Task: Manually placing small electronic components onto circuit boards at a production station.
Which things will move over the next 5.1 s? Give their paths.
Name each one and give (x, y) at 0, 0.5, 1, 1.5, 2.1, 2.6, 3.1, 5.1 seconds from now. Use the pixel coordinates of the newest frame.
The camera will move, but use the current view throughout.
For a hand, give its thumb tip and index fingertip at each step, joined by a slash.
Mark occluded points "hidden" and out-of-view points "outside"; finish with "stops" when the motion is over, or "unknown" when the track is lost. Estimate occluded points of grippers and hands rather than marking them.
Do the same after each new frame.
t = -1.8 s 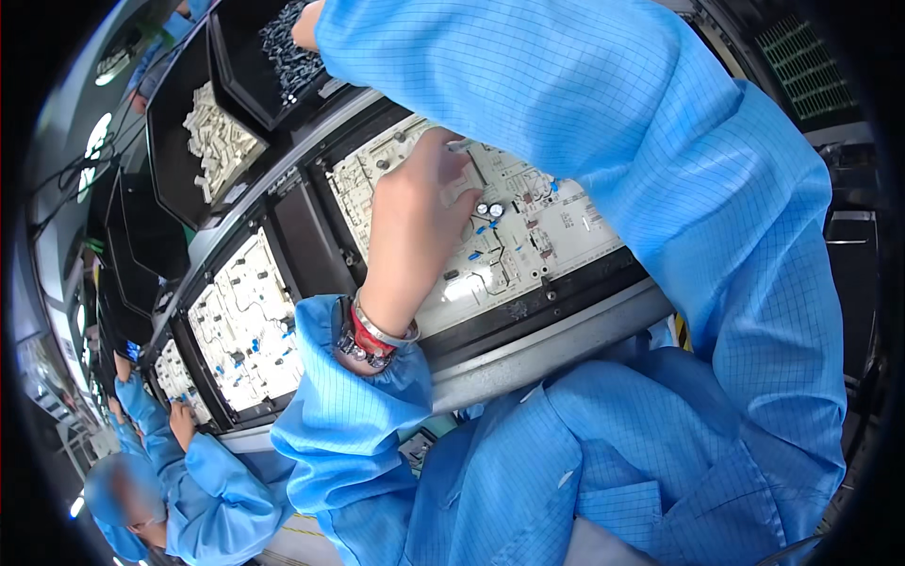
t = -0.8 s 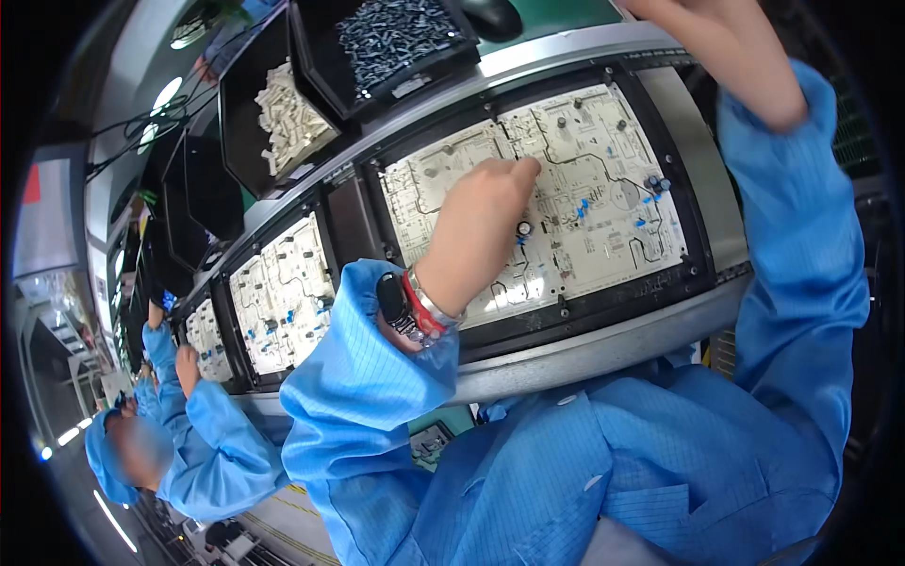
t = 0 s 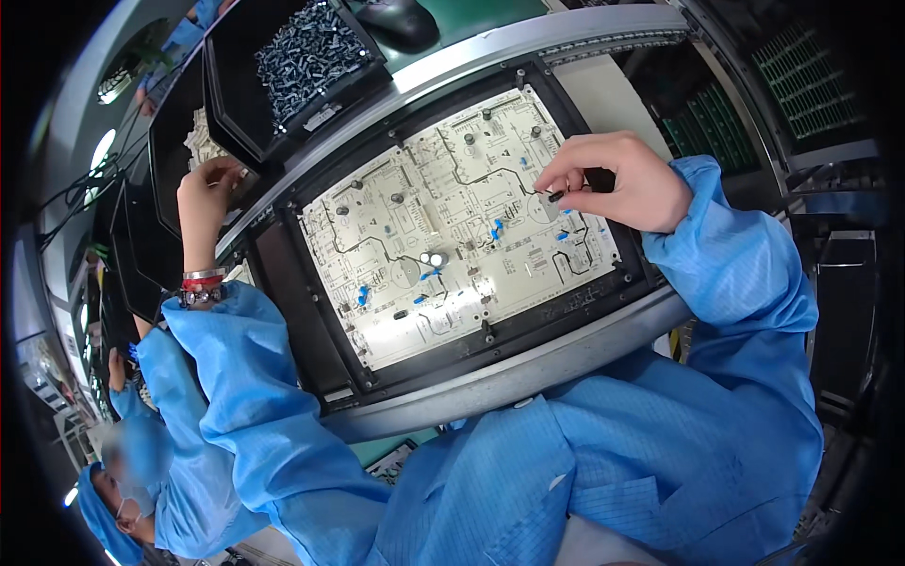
cream circuit board: (452, 226) (452, 226) (452, 226) (452, 226) (424, 225) (379, 218) stops
black board carrier: (452, 233) (452, 233) (452, 233) (452, 233) (433, 233) (386, 227) stops
white plastic connector: hidden (248, 218) (320, 241) (343, 233) hidden hidden hidden hidden
left hand: (230, 173)/(231, 165) (228, 232)/(230, 225) (299, 257)/(307, 235) (324, 257)/(333, 221) (547, 181)/(542, 152) (522, 187)/(519, 157) (504, 192)/(509, 179) (491, 541)/outside
right hand: (572, 208)/(551, 193) (543, 260)/(550, 254) (533, 257)/(535, 254) (538, 261)/(533, 259) (612, 94)/(594, 67) (597, 106)/(584, 84) (562, 127)/(551, 113) (715, 266)/(677, 228)

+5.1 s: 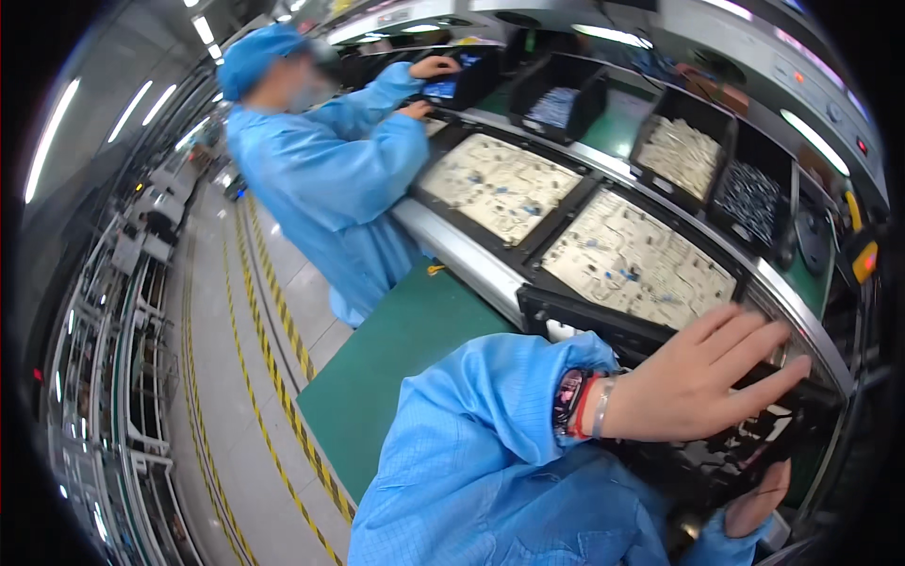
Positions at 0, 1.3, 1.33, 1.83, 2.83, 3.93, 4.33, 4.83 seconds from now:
black board carrier: (693, 410) (783, 366) (790, 367) (742, 331) stops
cream circuit board: hidden hidden hidden hidden hidden outside (792, 374) (773, 358)
left hand: (741, 396)/(781, 353) (698, 402)/(741, 376) (693, 400)/(734, 374) (682, 394)/(719, 362) (698, 373)/(728, 344) (677, 379)/(718, 355) (679, 343)/(706, 327) (723, 384)/(735, 351)
right hand: (781, 461)/(776, 439) (824, 450)/(834, 442) (824, 450)/(836, 441) unknown

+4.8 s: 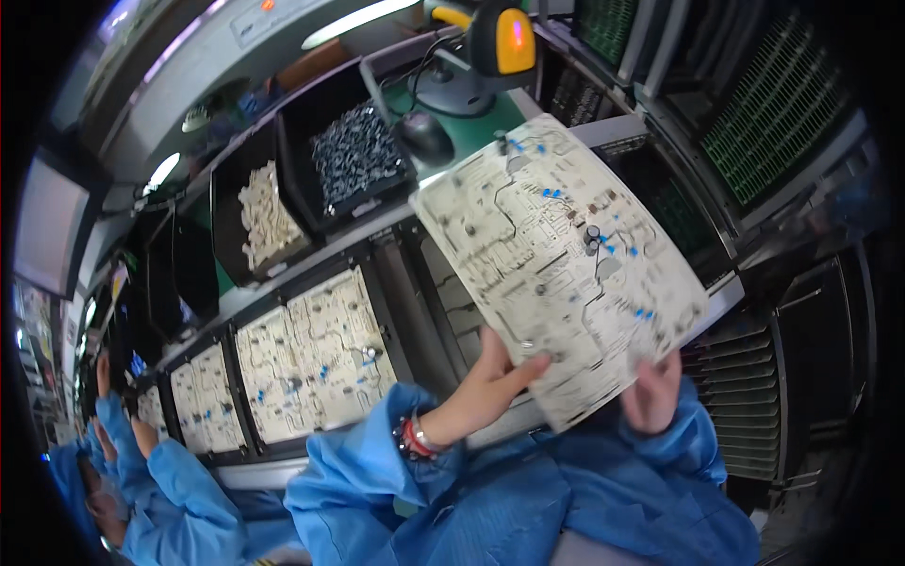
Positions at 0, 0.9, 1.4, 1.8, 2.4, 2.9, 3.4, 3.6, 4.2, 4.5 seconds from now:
cream circuit board: (563, 269) (556, 259) (553, 263) (540, 267) (550, 242) (507, 286) stops
left hand: (541, 360)/(522, 302) (357, 323)/(365, 278) (386, 337)/(386, 283) (458, 360)/(453, 310) (476, 356)/(469, 347) (454, 380)/(447, 349) (506, 292)/(505, 258) (524, 267)/(512, 220) (512, 266)/(509, 231) (440, 335)/(453, 309)
right hand: (651, 348)/(656, 300) (675, 260)/(668, 237) (666, 273)/(663, 247) (663, 274)/(663, 248) (662, 267)/(666, 233) (622, 319)/(612, 273) (579, 176)/(579, 167) (575, 177)/(579, 172) (561, 200)/(560, 188) (555, 368)/(521, 353)

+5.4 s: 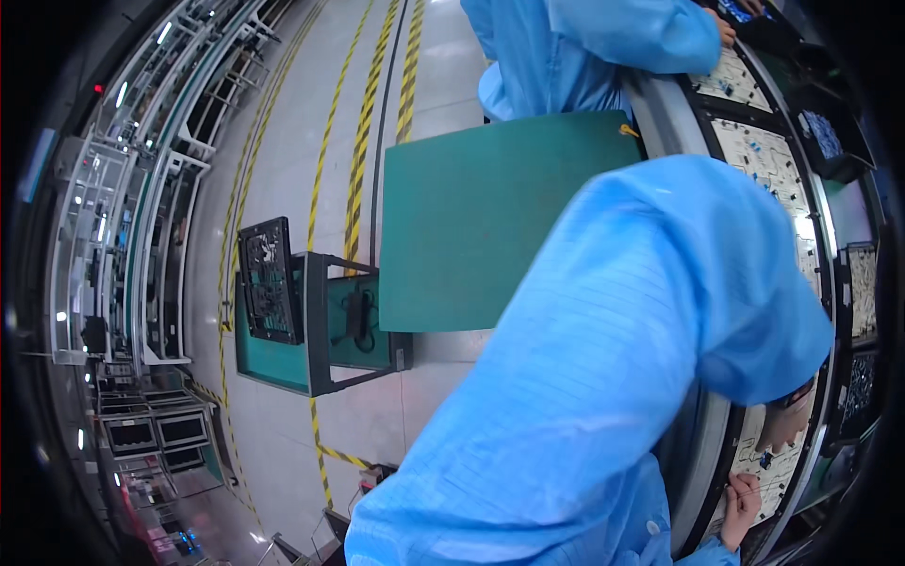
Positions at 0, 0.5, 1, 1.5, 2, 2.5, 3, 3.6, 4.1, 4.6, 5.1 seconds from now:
black board carrier: (759, 460) (759, 460) (759, 460) (759, 460) (759, 460) (759, 460) (759, 460) (759, 460) (759, 460) (774, 409) (780, 408)
cream circuit board: (765, 460) (765, 460) (765, 460) (765, 460) (765, 460) (765, 460) (765, 460) (765, 460) (765, 460) (772, 406) (779, 406)
black board carrier: (269, 280) (269, 280) (248, 290) (330, 215) (566, 248) (698, 343) stops
left hand: (752, 421)/(758, 434) (305, 243)/(290, 238) (266, 288)/(255, 280) (316, 236)/(302, 212) (509, 295)/(524, 275) (819, 361)/(823, 372) (809, 342)/(838, 326) (822, 335)/(834, 335) (823, 308)/(826, 315) (820, 294)/(822, 295) (788, 302)/(817, 288)
right hand: (728, 493)/(731, 479) (756, 490)/(754, 476) (789, 471)/(787, 455) (784, 478)/(786, 452) (740, 553)/(743, 535) (708, 553)/(723, 540) (779, 501)/(785, 488) (812, 397)/(816, 397) (812, 404)/(814, 398) (772, 495)/(786, 479) (711, 503)/(726, 503)

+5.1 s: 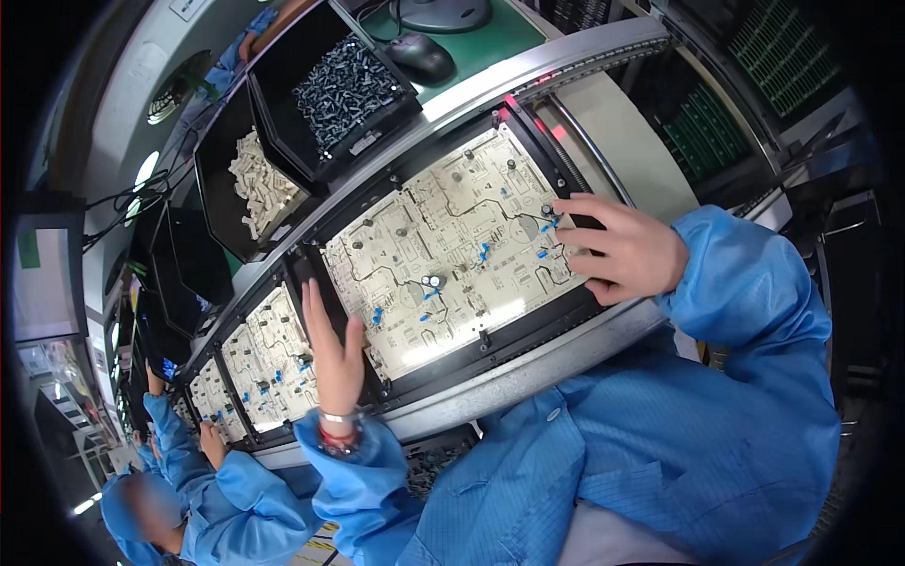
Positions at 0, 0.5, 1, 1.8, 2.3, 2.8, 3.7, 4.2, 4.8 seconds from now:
black board carrier: (450, 258) (499, 232) (479, 248) stops
cream circuit board: (450, 250) (498, 224) (478, 242) stops
white plastic connector: hidden hidden hidden (268, 198) (310, 233) (363, 274) (394, 269) (386, 251) (408, 250)
left hand: (352, 319)/(316, 284) (413, 320)/(363, 263) (288, 200)/(292, 186) (265, 203)/(263, 181) (335, 265)/(355, 245) (324, 268)/(358, 229) (397, 280)/(393, 236) (393, 272)/(376, 232) (410, 265)/(404, 235)
right hand: (596, 276)/(588, 262) (497, 110)/(456, 100) (360, 141)/(344, 138) (419, 209)/(408, 201) (488, 298)/(473, 295) (487, 300)/(469, 294) (407, 255)/(387, 253) (341, 112)/(332, 107) (362, 97)/(355, 101)

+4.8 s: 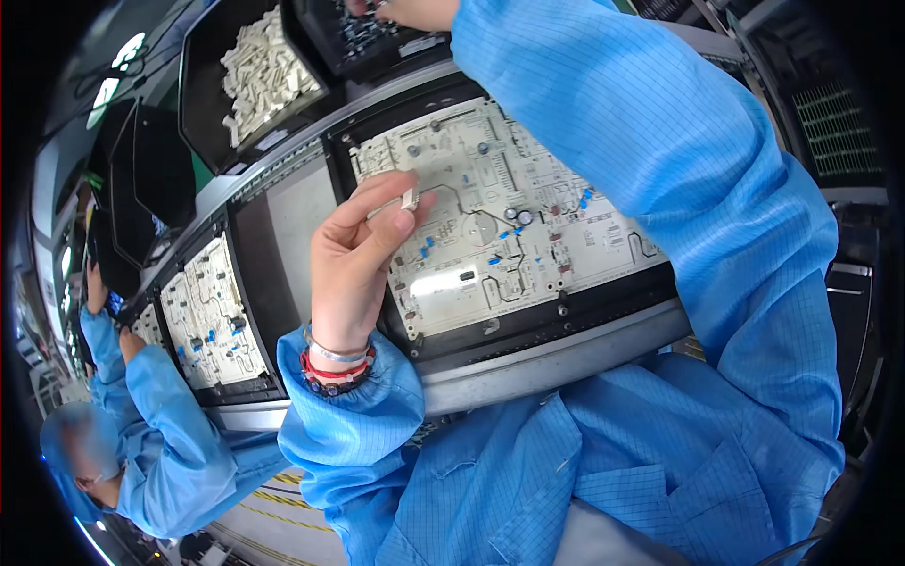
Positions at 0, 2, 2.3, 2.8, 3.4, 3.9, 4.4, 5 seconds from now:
black board carrier: (509, 219) (509, 219) (509, 219) (509, 219) (509, 219) (509, 219) (467, 215) (454, 211)
cream circuit board: (509, 212) (509, 212) (509, 212) (509, 212) (509, 212) (509, 212) (465, 206) (454, 202)
white plastic connector: (410, 201) hidden hidden (431, 205) (431, 205) (431, 205) hidden hidden
white plastic connector: hidden hidden hidden hidden hidden (261, 79) (526, 159) (512, 170)
small black capacitor: hidden (678, 116) (650, 125) (641, 112) hidden hidden (532, 261) (532, 261)
left hand: (410, 220)/(409, 181) (437, 209)/(443, 186) (408, 195)/(412, 179) (280, 99)/(274, 97) (279, 89)/(271, 89) (276, 91)/(261, 57) (529, 184)/(535, 150) (525, 187)/(532, 163)
right hand: (392, 5)/(382, 8) (652, 131)/(648, 111) (653, 141)/(645, 124) (639, 127)/(627, 107) (552, 264)/(548, 253) (553, 260)/(534, 253) (615, 97)/(598, 76) (598, 117)/(589, 96)

